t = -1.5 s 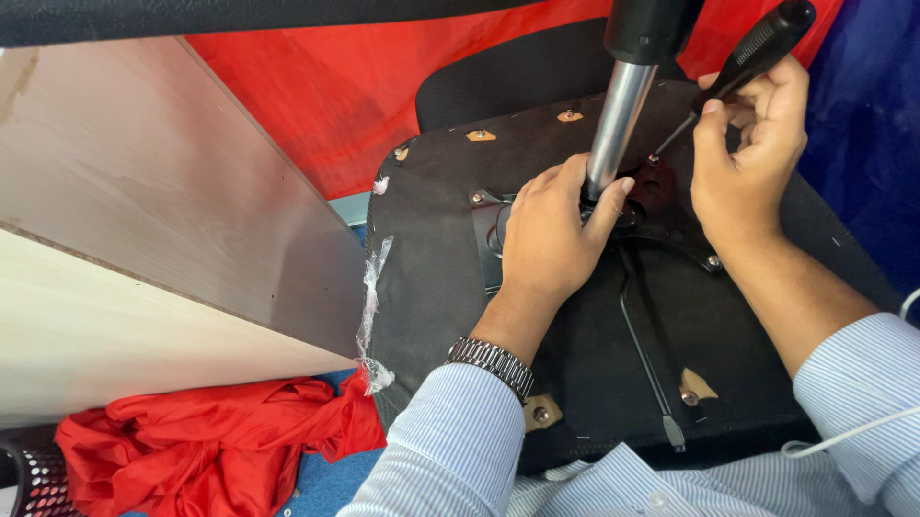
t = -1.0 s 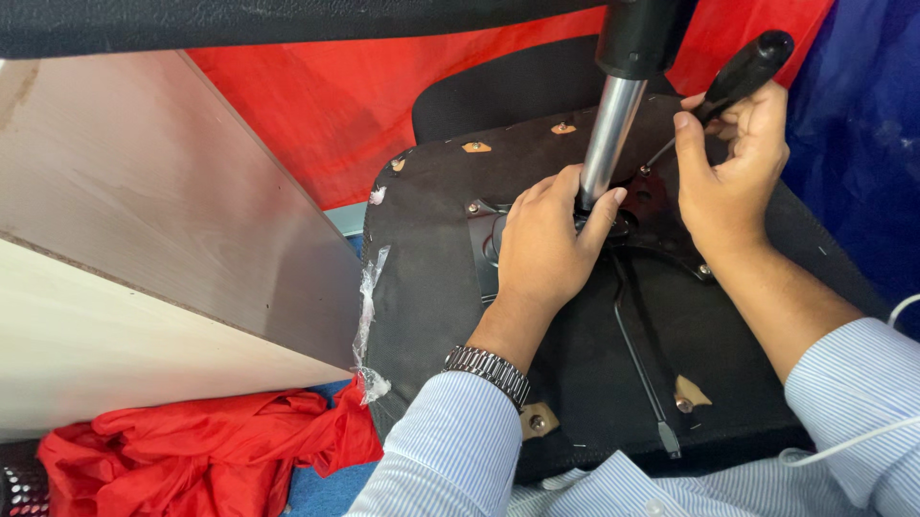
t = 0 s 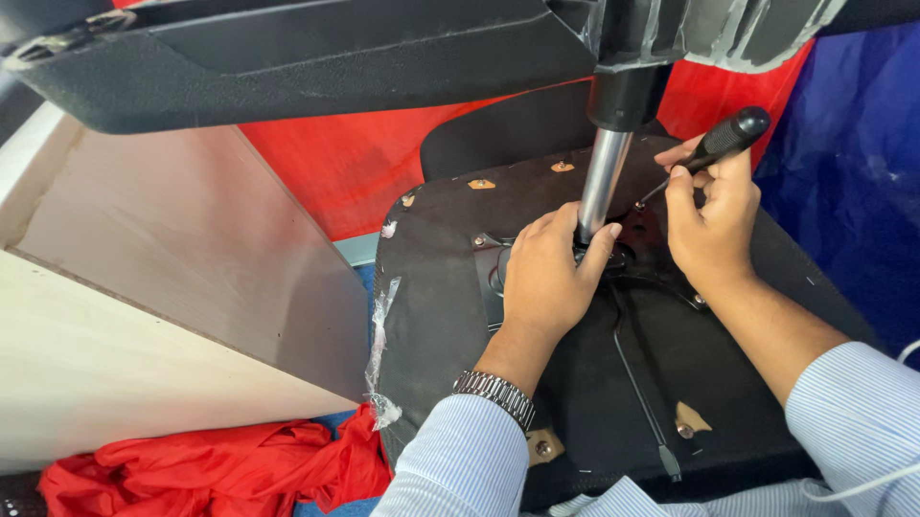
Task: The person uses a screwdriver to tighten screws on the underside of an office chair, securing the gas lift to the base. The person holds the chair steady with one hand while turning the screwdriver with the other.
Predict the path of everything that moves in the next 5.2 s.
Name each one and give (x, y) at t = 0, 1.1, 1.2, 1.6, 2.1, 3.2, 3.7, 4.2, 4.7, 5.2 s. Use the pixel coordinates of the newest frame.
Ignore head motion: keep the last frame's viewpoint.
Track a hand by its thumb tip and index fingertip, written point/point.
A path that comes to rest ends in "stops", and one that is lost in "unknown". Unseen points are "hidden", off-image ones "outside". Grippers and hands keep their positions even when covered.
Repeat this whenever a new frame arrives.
black-handled screwdriver: (706, 152) (701, 143) (694, 139) (714, 148) (707, 152) (726, 133) (700, 127) (679, 137) (702, 139) (715, 131)
right hand: (678, 163)/(688, 150) (673, 160)/(689, 143) (671, 163)/(679, 141) (687, 163)/(688, 148) (665, 159)/(688, 137) (691, 130)/(727, 101) (670, 130)/(688, 98) (658, 152)/(666, 114) (680, 136)/(676, 149) (702, 137)/(718, 108)

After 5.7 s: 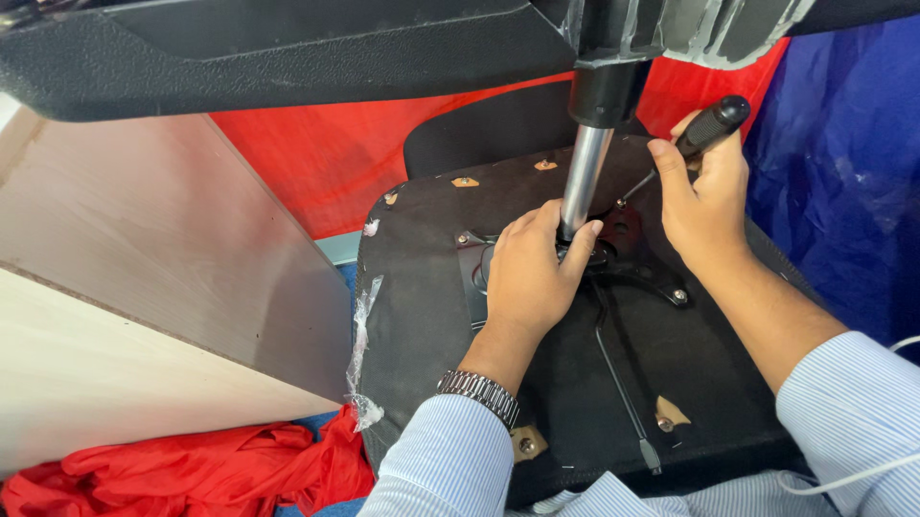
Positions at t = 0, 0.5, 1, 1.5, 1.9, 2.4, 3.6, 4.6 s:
black-handled screwdriver: (689, 144) (693, 147) (694, 143) (696, 150) (700, 153) (694, 162) (686, 152) (685, 150)
right hand: (655, 143)/(678, 140) (668, 153)/(696, 118) (678, 156)/(724, 113) (670, 153)/(708, 120) (678, 158)/(727, 117) (695, 157)/(701, 139) (709, 128)/(735, 95) (700, 121)/(725, 95)

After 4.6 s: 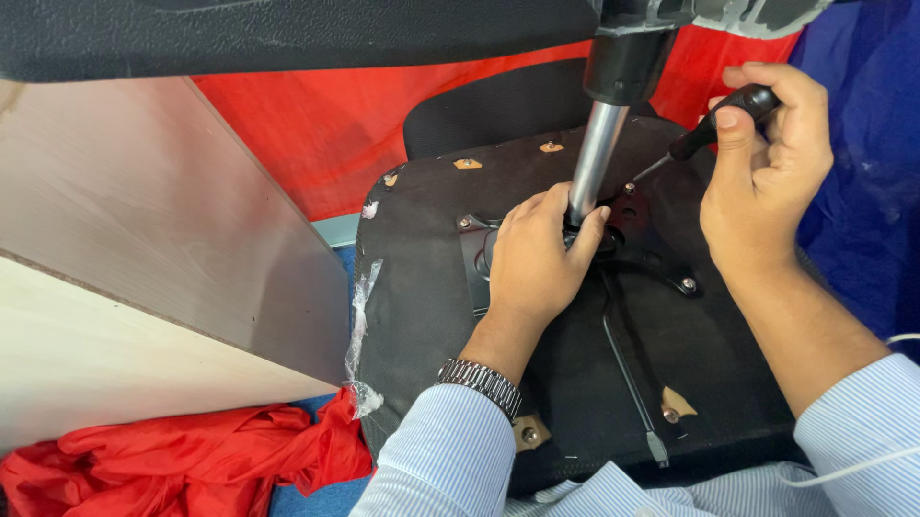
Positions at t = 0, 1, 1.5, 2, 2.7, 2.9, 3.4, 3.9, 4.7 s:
black-handled screwdriver: (703, 134) (692, 128) (691, 136) (693, 142) (694, 140) (697, 135) (692, 135) (691, 134) (681, 139)
right hand: (721, 102)/(748, 75) (682, 112)/(720, 69) (704, 113)/(723, 78) (698, 116)/(718, 78) (704, 122)/(726, 80) (710, 110)/(741, 67) (702, 108)/(732, 63) (709, 126)/(736, 78) (695, 122)/(706, 96)

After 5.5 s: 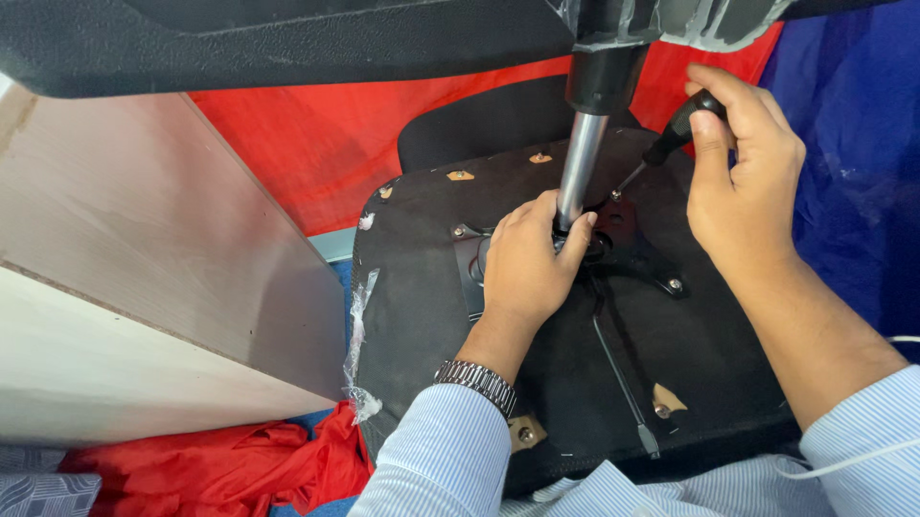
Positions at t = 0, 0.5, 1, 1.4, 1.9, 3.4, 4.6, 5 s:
black-handled screwdriver: (668, 141) (675, 142) (685, 141) (690, 140) (682, 141) (676, 134) (667, 147) (668, 147)
right hand: (700, 114)/(697, 73) (709, 118)/(699, 86) (714, 115)/(705, 81) (716, 116)/(710, 80) (703, 115)/(706, 74) (707, 117)/(707, 68) (682, 118)/(687, 86) (691, 117)/(693, 81)

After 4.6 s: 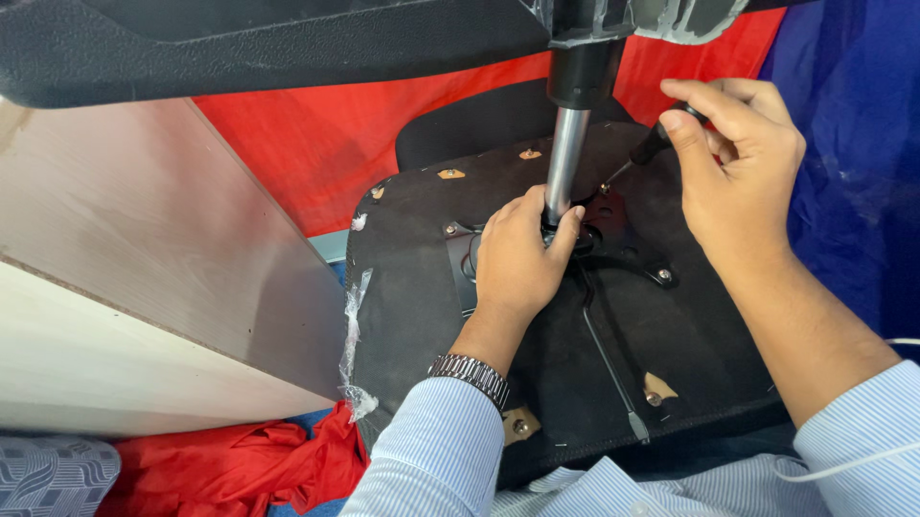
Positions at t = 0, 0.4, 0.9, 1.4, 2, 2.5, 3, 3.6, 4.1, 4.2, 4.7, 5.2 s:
black-handled screwdriver: (653, 142) (653, 141) (653, 146) (673, 140) (666, 146) (662, 144) (646, 148) (652, 144) stops
right hand: (667, 113)/(670, 81) (674, 111)/(675, 76) (693, 106)/(689, 91) (710, 108)/(708, 90) (703, 109)/(701, 92) (695, 114)/(692, 91) (661, 121)/(662, 97) (658, 125)/(672, 83) (654, 124)/(661, 89) (671, 121)/(673, 71) (666, 123)/(669, 68) (662, 133)/(664, 83)

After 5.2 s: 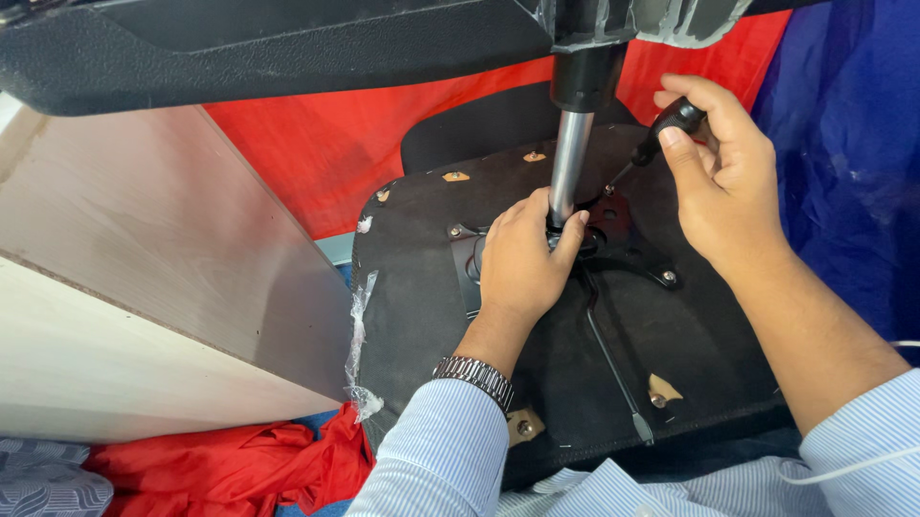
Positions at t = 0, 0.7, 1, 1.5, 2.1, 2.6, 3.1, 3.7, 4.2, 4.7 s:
black-handled screwdriver: (655, 142) (663, 140) (651, 151) (655, 149) (661, 149) (653, 147) (640, 156) (717, 153) (702, 143) (734, 140)
right hand: (663, 136)/(665, 86) (674, 130)/(691, 73) (656, 140)/(660, 93) (658, 137)/(666, 89) (668, 132)/(680, 83) (659, 132)/(676, 73) (669, 144)/(667, 109) (745, 105)/(759, 70) (679, 145)/(735, 74) (760, 122)/(728, 102)

